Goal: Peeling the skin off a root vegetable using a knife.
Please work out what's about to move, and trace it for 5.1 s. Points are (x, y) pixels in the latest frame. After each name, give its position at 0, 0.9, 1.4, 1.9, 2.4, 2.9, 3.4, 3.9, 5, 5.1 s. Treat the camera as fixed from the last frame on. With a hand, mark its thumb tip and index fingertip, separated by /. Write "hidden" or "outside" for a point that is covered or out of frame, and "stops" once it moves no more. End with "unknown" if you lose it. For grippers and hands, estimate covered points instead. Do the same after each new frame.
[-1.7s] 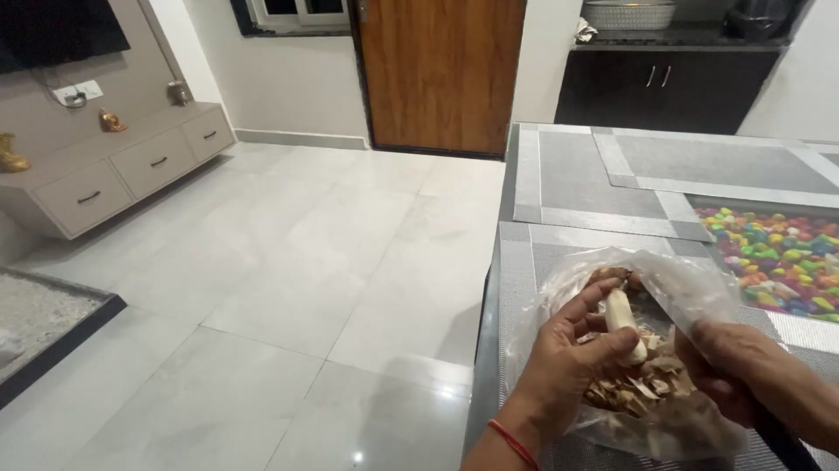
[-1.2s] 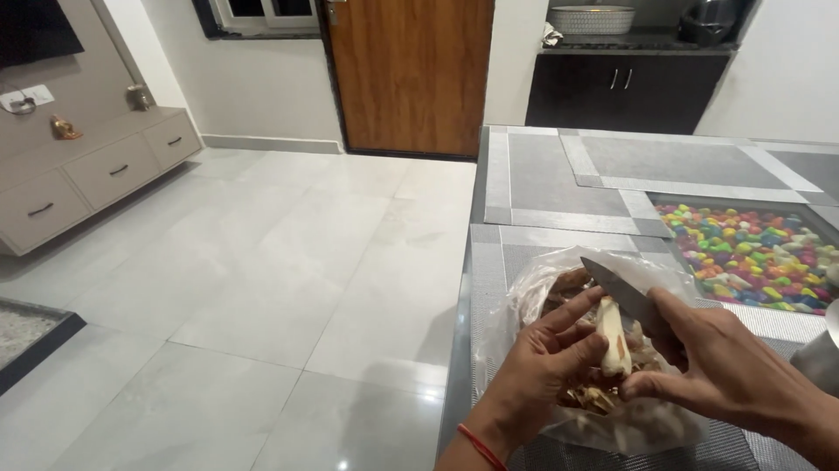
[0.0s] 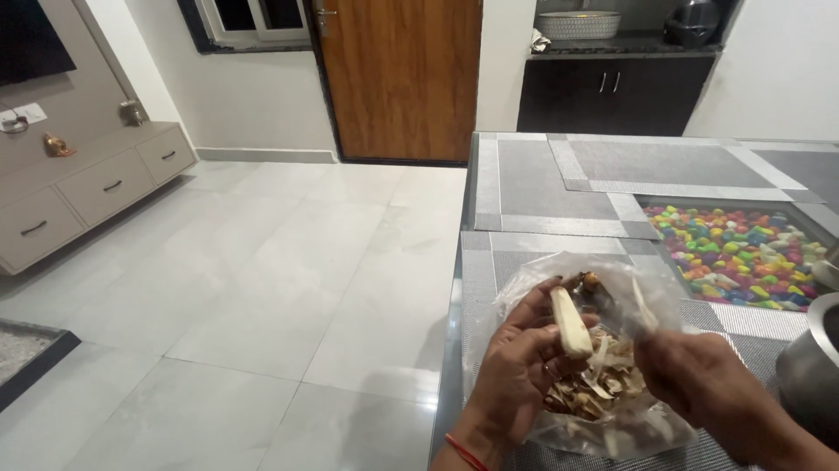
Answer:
kitchen knife with black handle: (652, 330) (611, 357) (651, 320) (617, 322) (615, 330) (630, 310) (655, 313) (640, 324) (635, 328) (635, 328)
long, mostly peeled taro root: (570, 323) (584, 319) (574, 323) (578, 331) (574, 329) (549, 320) (566, 327) (567, 332) (597, 342) (601, 342)
left hand: (551, 328)/(561, 282) (573, 340)/(575, 283) (571, 322)/(561, 297) (581, 333)/(578, 314) (582, 331)/(574, 312) (562, 317)/(548, 297) (580, 331)/(529, 298) (550, 312)/(535, 306) (582, 361)/(609, 326) (583, 359)/(609, 325)
right hand: (654, 333)/(660, 376) (595, 377)/(598, 373) (629, 335)/(653, 356) (602, 345)/(617, 334) (600, 348)/(601, 339) (644, 325)/(643, 338) (626, 331)/(669, 350) (627, 353)/(651, 351) stops

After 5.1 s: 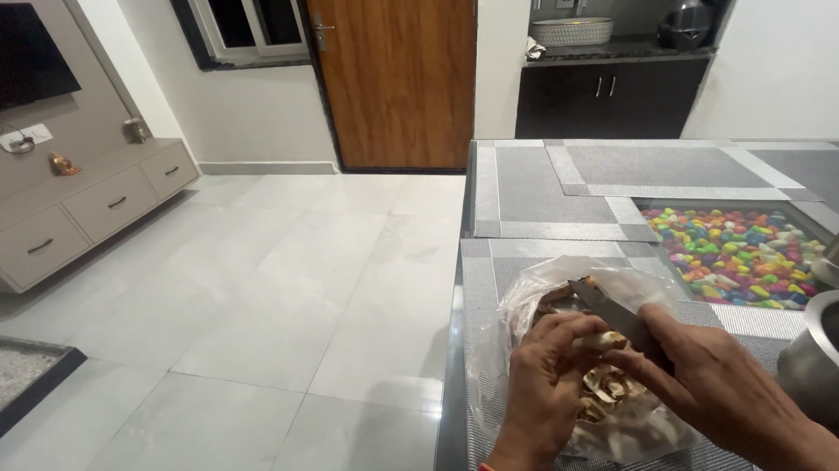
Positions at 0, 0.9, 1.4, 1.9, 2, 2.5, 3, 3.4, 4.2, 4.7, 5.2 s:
kitchen knife with black handle: (632, 328) (618, 333) (648, 338) (642, 314) (636, 325) (650, 313) outside outside (778, 294) hidden hidden
long, mostly peeled taro root: (596, 343) (586, 338) (562, 326) (565, 318) (564, 317) (581, 330) (820, 307) outside outside (827, 366) (827, 366)
left hand: (580, 360)/(604, 325) (577, 353)/(589, 326) (569, 325)/(570, 297) (575, 331)/(541, 278) (573, 331)/(541, 279) (583, 343)/(565, 278) (594, 345)/(598, 315) (589, 345)/(592, 328) (566, 332)/(565, 296) (585, 357)/(592, 341) (589, 358)/(594, 343)
right hand: (624, 359)/(648, 350) (609, 348)/(620, 355) (650, 316)/(659, 369) (625, 333)/(650, 354) (623, 353)/(640, 351) (612, 326)/(624, 331) (782, 311)/(763, 298) outside (765, 332)/(784, 318) unknown

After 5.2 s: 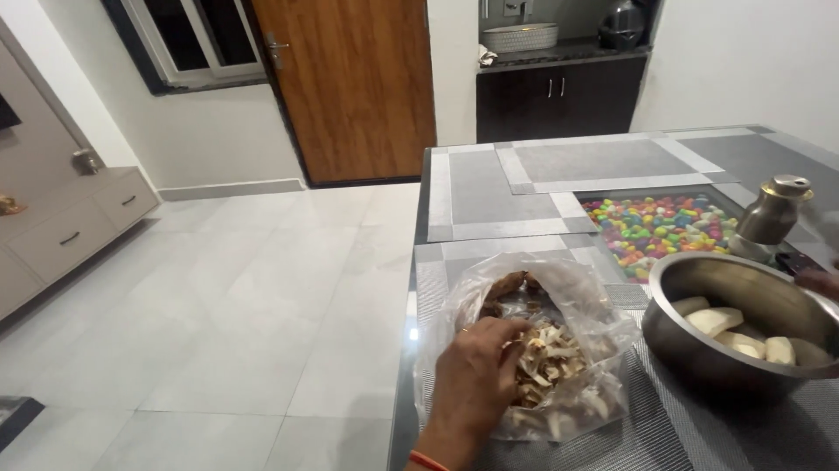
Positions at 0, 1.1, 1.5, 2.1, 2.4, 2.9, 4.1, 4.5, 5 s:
kitchen knife with black handle: hidden hidden (571, 293) (567, 295) (576, 294) (568, 297) (570, 318) (563, 314) (562, 318)
small taro root: (527, 284) (527, 284) (527, 284) (527, 284) (514, 299) (506, 312) (512, 320) (522, 325) (527, 333)
left hand: (523, 345)/(528, 331) (491, 340)/(499, 307) (492, 305)/(504, 296) (485, 328)/(479, 313) (512, 324)/(509, 304) (518, 326)/(510, 283) (523, 340)/(520, 297) (525, 343)/(530, 303) (532, 348)/(541, 308)
right hand: (772, 267)/(765, 264) (587, 367)/(598, 293) (562, 309)/(562, 291) (549, 307)/(559, 296) (554, 307)/(573, 304) (567, 312)/(574, 319) (549, 356)/(578, 336) (545, 361)/(575, 331) (544, 363)/(557, 337)

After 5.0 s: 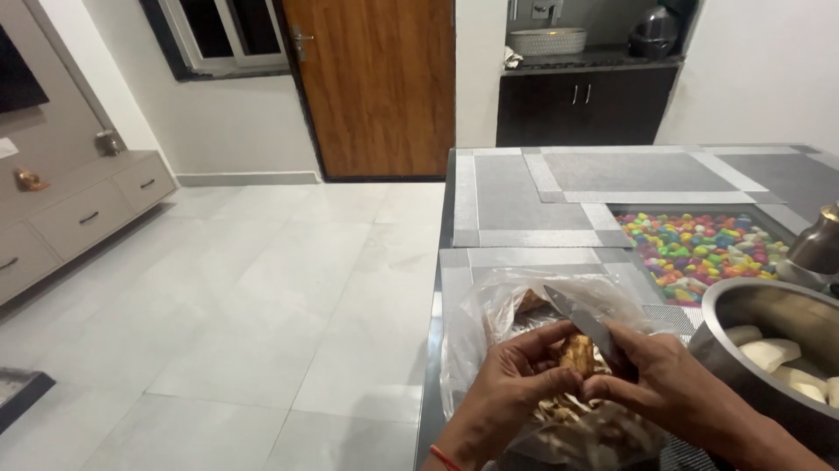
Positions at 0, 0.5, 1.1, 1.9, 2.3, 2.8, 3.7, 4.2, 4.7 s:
kitchen knife with black handle: (600, 338) (599, 351) (584, 351) (592, 329) (585, 345) (593, 338) stops
small taro root: (577, 356) (578, 356) (546, 339) (562, 344) (561, 350) (568, 350) (536, 332) (526, 327) (562, 341)
left hand: (575, 370)/(580, 326) (575, 364)/(581, 326) (556, 362)/(547, 304) (559, 362)/(565, 315) (558, 357)/(568, 318) (563, 359)/(573, 322) (546, 354)/(534, 307) (539, 345)/(524, 302) (562, 356)/(558, 310)
right hand: (580, 384)/(592, 356) (584, 377)/(587, 362) (598, 366)/(596, 401) (571, 374)/(581, 335) (575, 374)/(574, 359) (578, 373)/(586, 361) (598, 365)/(617, 346) (590, 342)/(603, 356) (574, 375)/(600, 347)

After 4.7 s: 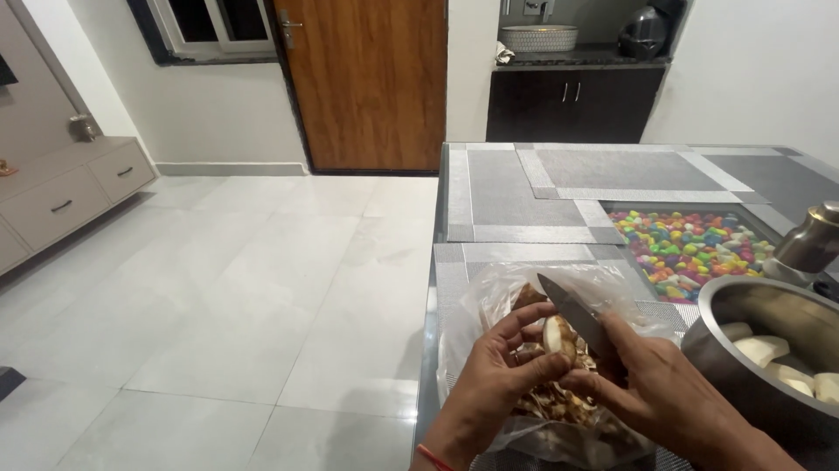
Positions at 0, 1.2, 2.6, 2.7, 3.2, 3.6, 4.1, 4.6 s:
kitchen knife with black handle: (590, 330) (587, 345) (562, 355) (554, 350) (590, 351) (581, 320) (574, 335) (594, 311)
small taro root: (558, 339) (565, 354) (534, 327) (530, 325) (546, 329) (557, 341) (554, 336) (531, 317)
left hand: (561, 354)/(556, 307) (565, 366)/(572, 325) (559, 349)/(531, 299) (557, 349)/(524, 296) (552, 350)/(539, 297) (554, 355)/(557, 313) (553, 348)/(556, 307) (550, 336)/(526, 287)
right hand: (570, 373)/(596, 344) (569, 382)/(570, 360) (564, 377)/(558, 387) (566, 373)/(564, 398) (588, 334)/(590, 372) (566, 370)/(584, 331) (565, 363)/(568, 351) (584, 339)/(589, 338)

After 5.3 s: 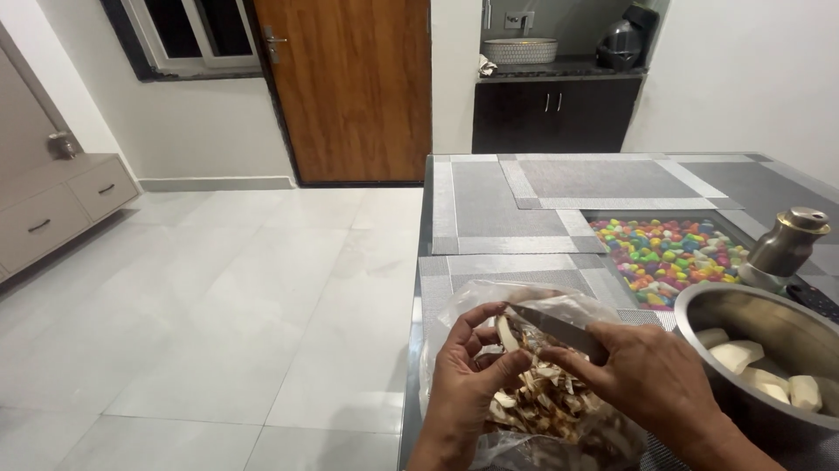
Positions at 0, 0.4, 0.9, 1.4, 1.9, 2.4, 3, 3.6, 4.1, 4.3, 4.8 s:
kitchen knife with black handle: (581, 340) (566, 340) (569, 343) (556, 360) (567, 354) (568, 347) (548, 360) (565, 335) (563, 337) (563, 343) (559, 346)
small taro root: (510, 335) (535, 353) (546, 367) (538, 359) (519, 343) (539, 361) (525, 338) (535, 352) (542, 360) (544, 360) (532, 353)
left hand: (527, 350)/(504, 307) (539, 371)/(536, 324) (546, 388)/(547, 336) (539, 373)/(543, 335) (529, 364)/(519, 313) (542, 372)/(547, 329) (537, 358)/(520, 307) (533, 368)/(529, 316) (535, 369)/(540, 328) (537, 371)/(545, 333) (531, 363)/(536, 319)
right hand: (555, 353)/(592, 364) (546, 378)/(568, 344) (550, 397)/(565, 365) (548, 391)/(549, 371) (566, 335)/(594, 400) (547, 380)/(568, 363) (563, 367)/(570, 404) (545, 377)/(562, 353) (545, 386)/(568, 366) (546, 386)/(559, 367) (548, 377)/(555, 358)

